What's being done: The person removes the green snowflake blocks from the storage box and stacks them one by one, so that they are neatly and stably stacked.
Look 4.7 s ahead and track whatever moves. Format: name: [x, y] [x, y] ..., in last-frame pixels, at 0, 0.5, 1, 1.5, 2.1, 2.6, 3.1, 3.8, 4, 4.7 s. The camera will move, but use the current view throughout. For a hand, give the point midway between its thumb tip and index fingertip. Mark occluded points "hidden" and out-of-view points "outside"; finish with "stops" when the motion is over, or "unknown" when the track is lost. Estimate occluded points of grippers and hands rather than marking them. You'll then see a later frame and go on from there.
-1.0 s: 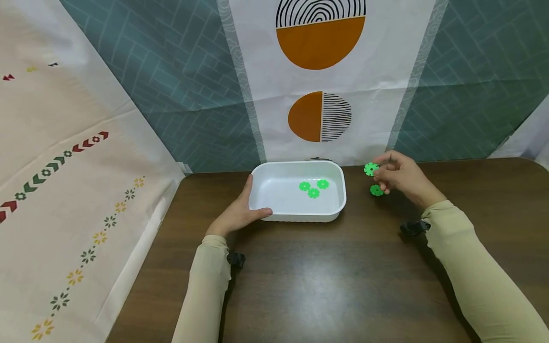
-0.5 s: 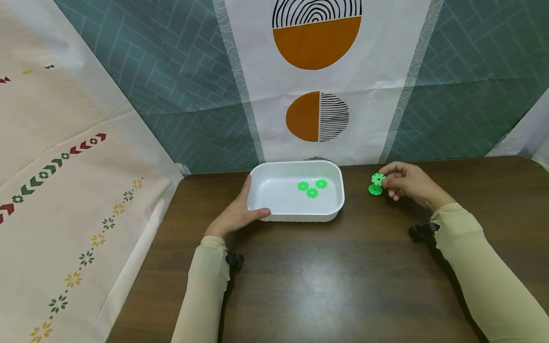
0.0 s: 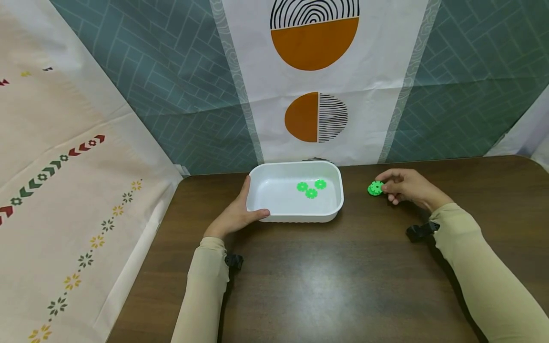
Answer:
right hand: [378, 184] [376, 184] [374, 183] [375, 183] [378, 184] [378, 185] [379, 185] [370, 175] [361, 169] [337, 159]

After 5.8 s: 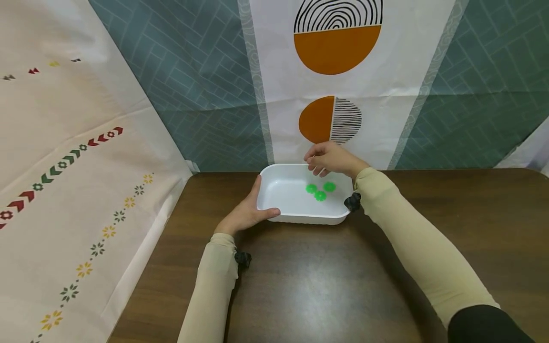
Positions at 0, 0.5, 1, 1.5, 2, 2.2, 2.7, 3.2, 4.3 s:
green snowflake block: [311, 189] [311, 189] [303, 191] [294, 194] [294, 195] [295, 193] [292, 184] [294, 169] [341, 156]
right hand: [304, 161] [298, 173] [295, 184] [291, 190] [292, 196] [294, 195] [291, 190] [291, 172] [338, 152]

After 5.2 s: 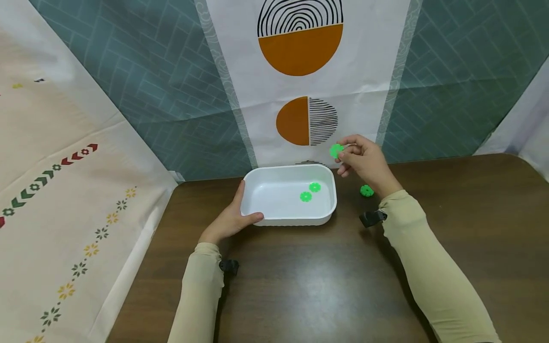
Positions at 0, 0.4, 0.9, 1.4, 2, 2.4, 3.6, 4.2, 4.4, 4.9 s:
green snowflake block: [336, 151] [339, 149] [356, 158] [368, 180] [368, 187] stops
right hand: [336, 150] [341, 148] [356, 156] [370, 177] [369, 184] stops

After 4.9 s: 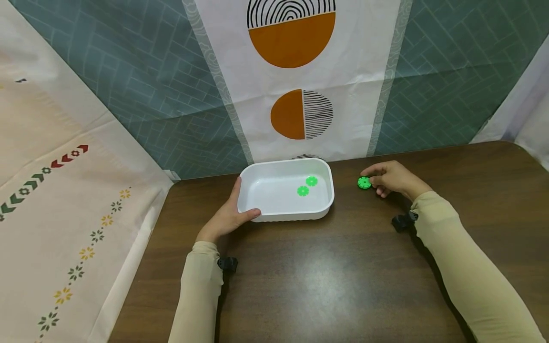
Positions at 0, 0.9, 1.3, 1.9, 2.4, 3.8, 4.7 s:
green snowflake block: [303, 191] [303, 191] [303, 191] [303, 191] [303, 191] [303, 191] [287, 192]
green snowflake block: [311, 181] [311, 181] [311, 181] [311, 181] [311, 181] [311, 181] [297, 187]
right hand: [364, 178] [360, 165] [344, 156] [313, 150] [293, 151] [280, 181] [269, 190]

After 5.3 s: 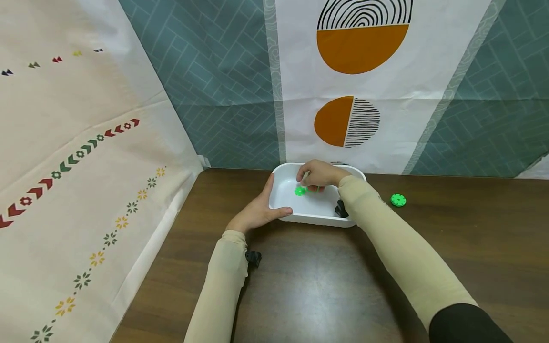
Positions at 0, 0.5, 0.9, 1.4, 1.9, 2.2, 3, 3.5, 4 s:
green snowflake block: [300, 191] [300, 190] [300, 190] [301, 190] [297, 188] [299, 178] [321, 162] [344, 164] [371, 167]
right hand: [298, 184] [303, 187] [299, 192] [300, 192] [300, 189] [300, 180] [319, 161] [344, 162] [372, 164]

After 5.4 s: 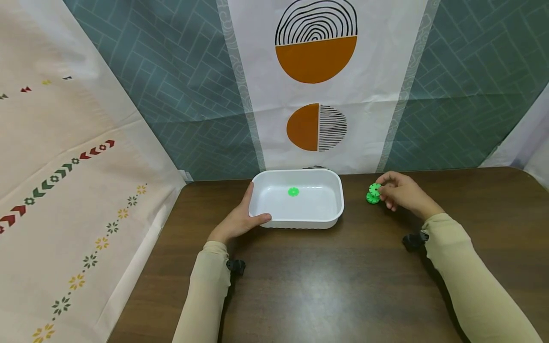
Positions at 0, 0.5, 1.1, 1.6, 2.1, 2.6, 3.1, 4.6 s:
right hand: [376, 187] [375, 191] [373, 192] [373, 192] [372, 191] [372, 192] [375, 189] [325, 154]

